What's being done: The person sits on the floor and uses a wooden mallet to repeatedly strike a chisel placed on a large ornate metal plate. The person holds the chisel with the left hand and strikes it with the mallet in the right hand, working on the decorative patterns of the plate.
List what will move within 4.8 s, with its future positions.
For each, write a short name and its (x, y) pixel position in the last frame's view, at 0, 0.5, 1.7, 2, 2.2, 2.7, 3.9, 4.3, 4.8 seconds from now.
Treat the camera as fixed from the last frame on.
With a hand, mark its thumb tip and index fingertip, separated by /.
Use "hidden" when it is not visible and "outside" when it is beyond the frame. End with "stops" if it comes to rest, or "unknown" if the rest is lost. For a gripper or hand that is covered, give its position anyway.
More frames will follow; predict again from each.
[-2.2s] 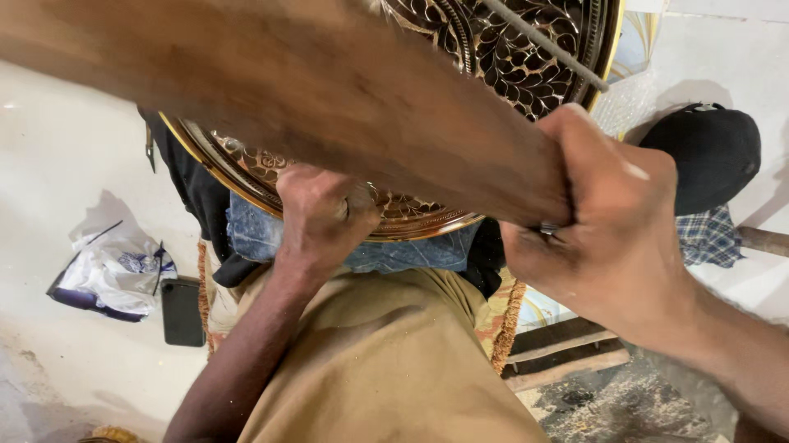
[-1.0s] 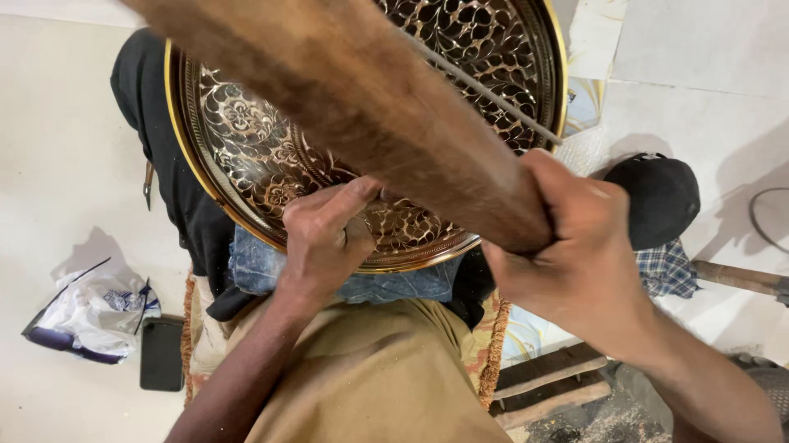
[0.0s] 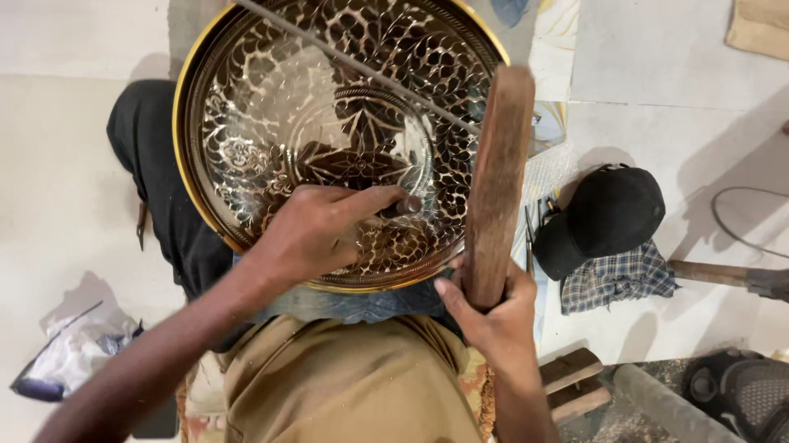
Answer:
wooden mallet: (498, 191) (450, 204) (414, 203) (464, 197) (500, 197) (421, 212) (514, 232) (493, 263) (458, 280)
small metal chisel: (404, 206) (403, 229) (391, 234) (401, 232) (402, 233) (391, 233) (403, 211) (424, 261) (411, 262)
left hand: (349, 223)/(394, 189) (354, 225)/(402, 222) (341, 234)/(408, 213) (337, 233)/(397, 219) (346, 227)/(400, 219) (348, 236)/(404, 217) (368, 223)/(410, 206) (373, 222)/(435, 243) (373, 221)/(428, 248)
right hand: (441, 283)/(457, 267) (454, 283)/(474, 262) (468, 281)/(482, 257) (470, 285)/(480, 261) (470, 282)/(479, 263) (464, 285)/(477, 260) (445, 295)/(461, 288) (439, 308)/(453, 300) (453, 300)/(469, 296)

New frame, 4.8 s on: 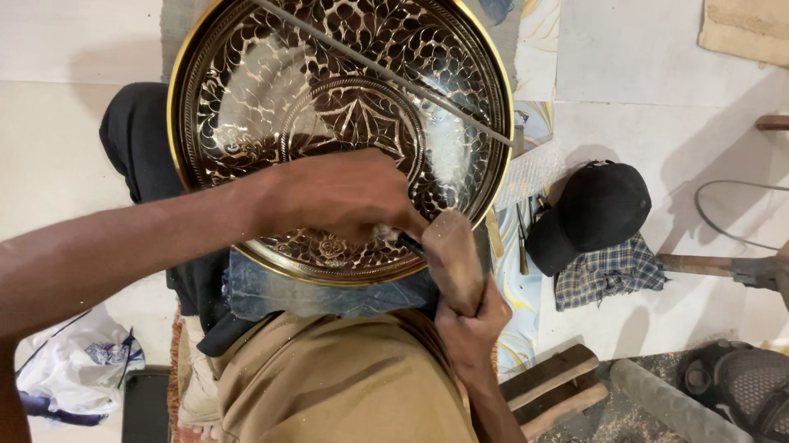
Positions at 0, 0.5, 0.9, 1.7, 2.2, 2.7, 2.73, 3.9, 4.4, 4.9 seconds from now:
wooden mallet: (456, 265) (507, 263) (579, 302) (555, 311) (491, 289) (468, 262) (481, 265) (520, 218) (529, 209) (464, 254)
small metal chisel: (411, 244) (423, 247) (420, 245) (424, 250) (426, 250) (418, 248) (421, 252) (362, 205) (378, 235) (393, 267)
left hand: (372, 204)/(426, 230) (380, 211)/(432, 229) (362, 225)/(427, 229) (365, 226)/(431, 236) (369, 219)/(433, 238) (369, 219)/(433, 236) (369, 220)/(429, 237) (334, 236)/(366, 195) (343, 261)/(385, 222) (353, 273)/(409, 254)
right hand: (451, 285)/(467, 280) (447, 285)/(458, 285) (465, 295)/(483, 292) (461, 281)/(468, 285) (460, 282)/(470, 279) (460, 280)/(473, 272) (460, 279)/(474, 273) (439, 290)/(455, 281) (453, 288)/(469, 272) (446, 303)/(461, 293)

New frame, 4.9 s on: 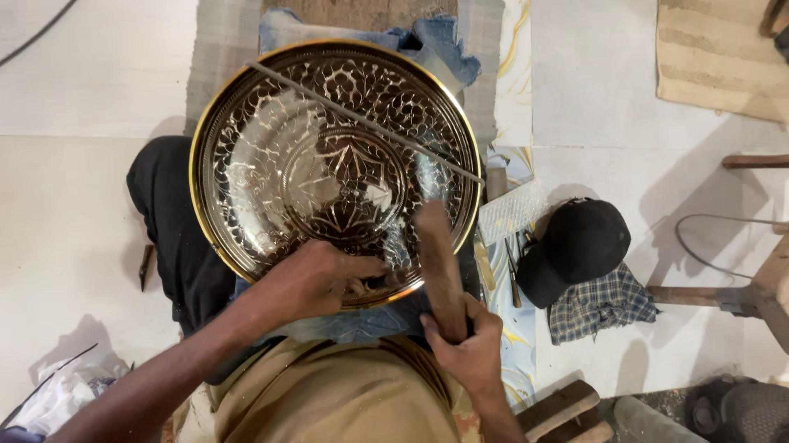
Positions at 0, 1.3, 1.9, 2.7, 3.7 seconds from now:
wooden mallet: (441, 273) (465, 262) (463, 272) (510, 263) (451, 229)
right hand: (426, 318)/(440, 309) (441, 313)/(448, 297) (439, 318)/(448, 303) (447, 315)/(453, 297) (451, 300)/(453, 280)

